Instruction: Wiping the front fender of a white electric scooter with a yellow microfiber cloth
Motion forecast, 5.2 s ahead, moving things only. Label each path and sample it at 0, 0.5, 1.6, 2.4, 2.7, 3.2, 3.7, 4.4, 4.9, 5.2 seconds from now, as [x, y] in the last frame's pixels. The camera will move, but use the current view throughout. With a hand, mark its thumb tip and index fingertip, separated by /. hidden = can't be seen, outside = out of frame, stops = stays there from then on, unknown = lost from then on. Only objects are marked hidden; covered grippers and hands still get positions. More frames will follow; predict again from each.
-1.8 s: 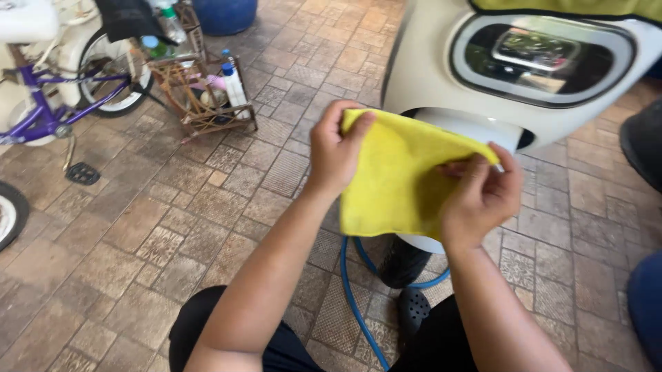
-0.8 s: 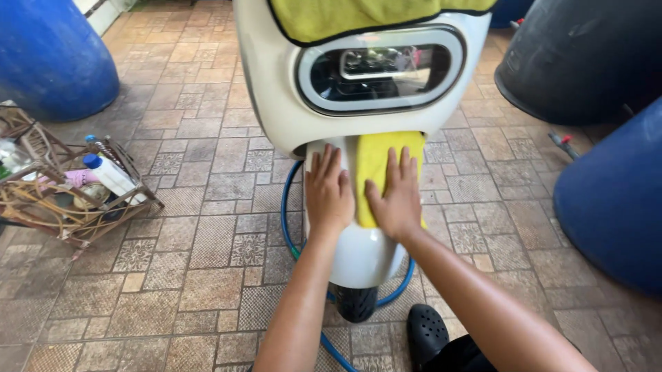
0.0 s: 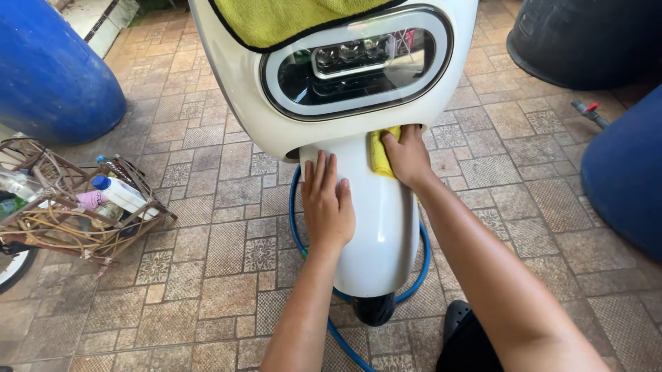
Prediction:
yellow microfiber cloth: [385, 153] [384, 211] [382, 194] [378, 201] [382, 192] [385, 156] [384, 207] [380, 169] [372, 172] [378, 155]
left hand: [346, 181]/[335, 155] [341, 185]/[334, 157] [343, 184]/[333, 155] [335, 185]/[334, 158] [337, 182]/[334, 155] [342, 182]/[336, 156] [333, 178]/[327, 151] [317, 183]/[317, 155] [312, 180]/[313, 152] [328, 182]/[321, 155]
right hand: [382, 136]/[404, 115] [362, 233]/[386, 185] [359, 222]/[380, 168] [361, 232]/[372, 181] [358, 217]/[376, 165] [379, 148]/[404, 114] [362, 232]/[383, 180] [343, 178]/[349, 134] [340, 184]/[341, 137] [339, 153]/[347, 123]

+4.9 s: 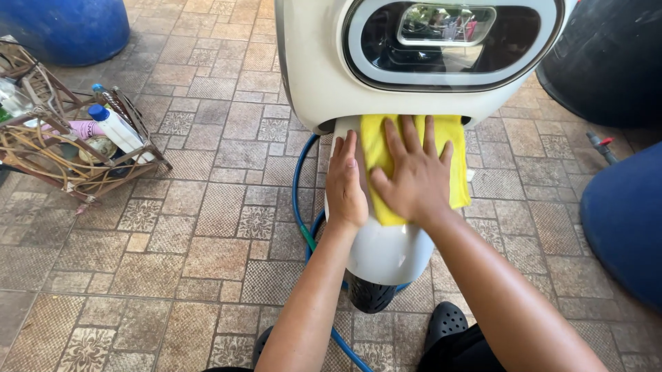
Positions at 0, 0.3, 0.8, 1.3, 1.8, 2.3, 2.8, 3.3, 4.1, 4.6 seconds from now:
yellow microfiber cloth: [414, 165] [419, 149] [415, 188] [418, 160] [430, 45] [434, 102] [446, 95] [447, 48] [434, 150] [425, 180]
left hand: [351, 162]/[354, 132] [365, 167]/[362, 137] [365, 165]/[363, 138] [363, 163]/[362, 135] [335, 120]/[323, 73] [341, 124]/[330, 72] [338, 131]/[331, 76] [367, 133]/[337, 90] [367, 145]/[352, 99] [369, 149]/[356, 113]
right hand: [377, 171]/[388, 121] [379, 138]/[392, 108] [385, 205]/[394, 166] [389, 153]/[396, 142] [350, 62]/[360, 14] [383, 118]/[381, 87] [413, 114]/[409, 82] [378, 66]/[404, 8] [405, 144]/[425, 122] [393, 191]/[421, 139]

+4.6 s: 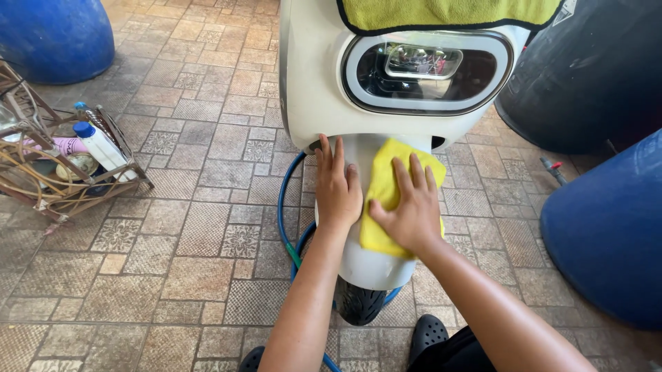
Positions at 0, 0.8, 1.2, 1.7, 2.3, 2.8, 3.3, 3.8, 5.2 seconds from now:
yellow microfiber cloth: [401, 196] [384, 227] [377, 230] [399, 245] [404, 234] [385, 211] [378, 180] [381, 222] [375, 195]
left hand: [352, 169]/[341, 138] [372, 203]/[354, 185] [344, 189]/[343, 185] [374, 219]/[359, 210] [331, 204]/[329, 195] [387, 210]/[355, 183] [399, 151]/[366, 143] [397, 225]/[371, 190] [415, 207]/[402, 168]
right hand: [374, 206]/[397, 161] [394, 190]/[403, 164] [396, 197]/[404, 188] [422, 205]/[431, 202] [488, 183]/[495, 183] [393, 207]/[423, 183] [393, 149]/[422, 140] [397, 225]/[427, 200] [417, 199]/[429, 190]

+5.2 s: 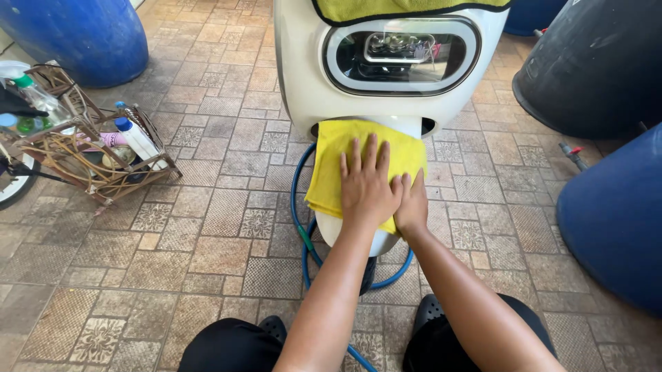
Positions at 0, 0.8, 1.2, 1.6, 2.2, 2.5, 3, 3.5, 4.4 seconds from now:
yellow microfiber cloth: [364, 170] [368, 148] [368, 150] [365, 175] [361, 144] [361, 154] [361, 169] [356, 150] [365, 154]
left hand: [398, 179]/[387, 144] [381, 120]/[361, 121] [375, 128]/[355, 115] [361, 169]/[345, 137] [348, 118]/[331, 110] [344, 139]/[324, 123] [342, 165]/[324, 142] [328, 137]/[318, 127] [384, 148]/[369, 119]
right hand: [404, 175]/[420, 168] [383, 116]/[420, 109] [380, 128]/[414, 116] [369, 194]/[404, 160] [358, 127]/[392, 103] [360, 146]/[385, 115] [350, 191]/[372, 143] [343, 143]/[354, 112] [396, 147]/[412, 121]

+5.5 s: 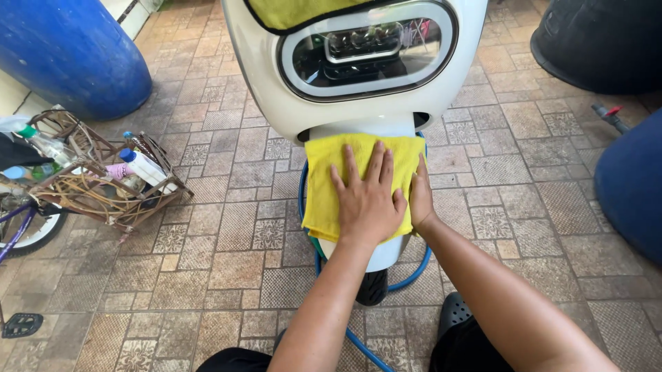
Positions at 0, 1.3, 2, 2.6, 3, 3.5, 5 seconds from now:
yellow microfiber cloth: [360, 184] [367, 165] [364, 158] [364, 165] [361, 154] [362, 157] [367, 175]
left hand: [396, 194]/[388, 153] [364, 159]/[346, 128] [364, 137]/[345, 113] [366, 155]/[353, 120] [379, 120]/[356, 120] [373, 139]/[354, 110] [358, 171]/[326, 140]
right hand: [414, 175]/[419, 152] [382, 150]/[408, 117] [392, 138]/[415, 111] [387, 152]/[409, 115] [391, 123]/[406, 100] [395, 130]/[417, 107] [387, 169]/[418, 146]

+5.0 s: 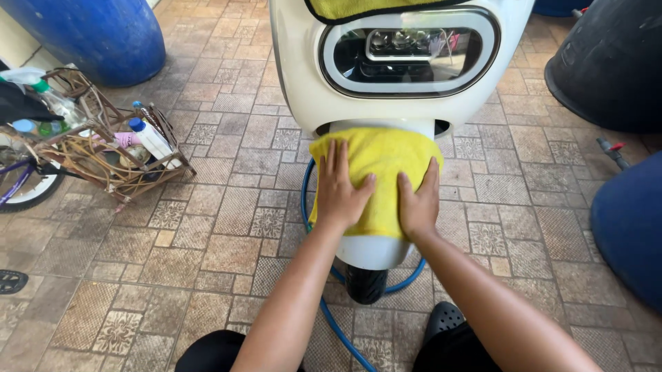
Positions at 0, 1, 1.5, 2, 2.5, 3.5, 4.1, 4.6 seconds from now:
yellow microfiber cloth: [379, 180] [376, 161] [370, 185] [371, 173] [378, 158] [390, 206] [388, 204] [384, 233]
left hand: [372, 175]/[343, 141] [336, 133]/[320, 128] [339, 192]/[323, 174] [396, 166]/[379, 136] [418, 139]/[396, 121] [377, 149]/[381, 141] [392, 152]/[382, 128] [385, 155]/[387, 126]
right hand: [398, 176]/[431, 157] [359, 141]/[396, 115] [363, 176]/[389, 137] [406, 150]/[426, 125] [429, 133]/[428, 131] [423, 141]/[421, 137] [409, 141]/[424, 110] [406, 191]/[428, 153]

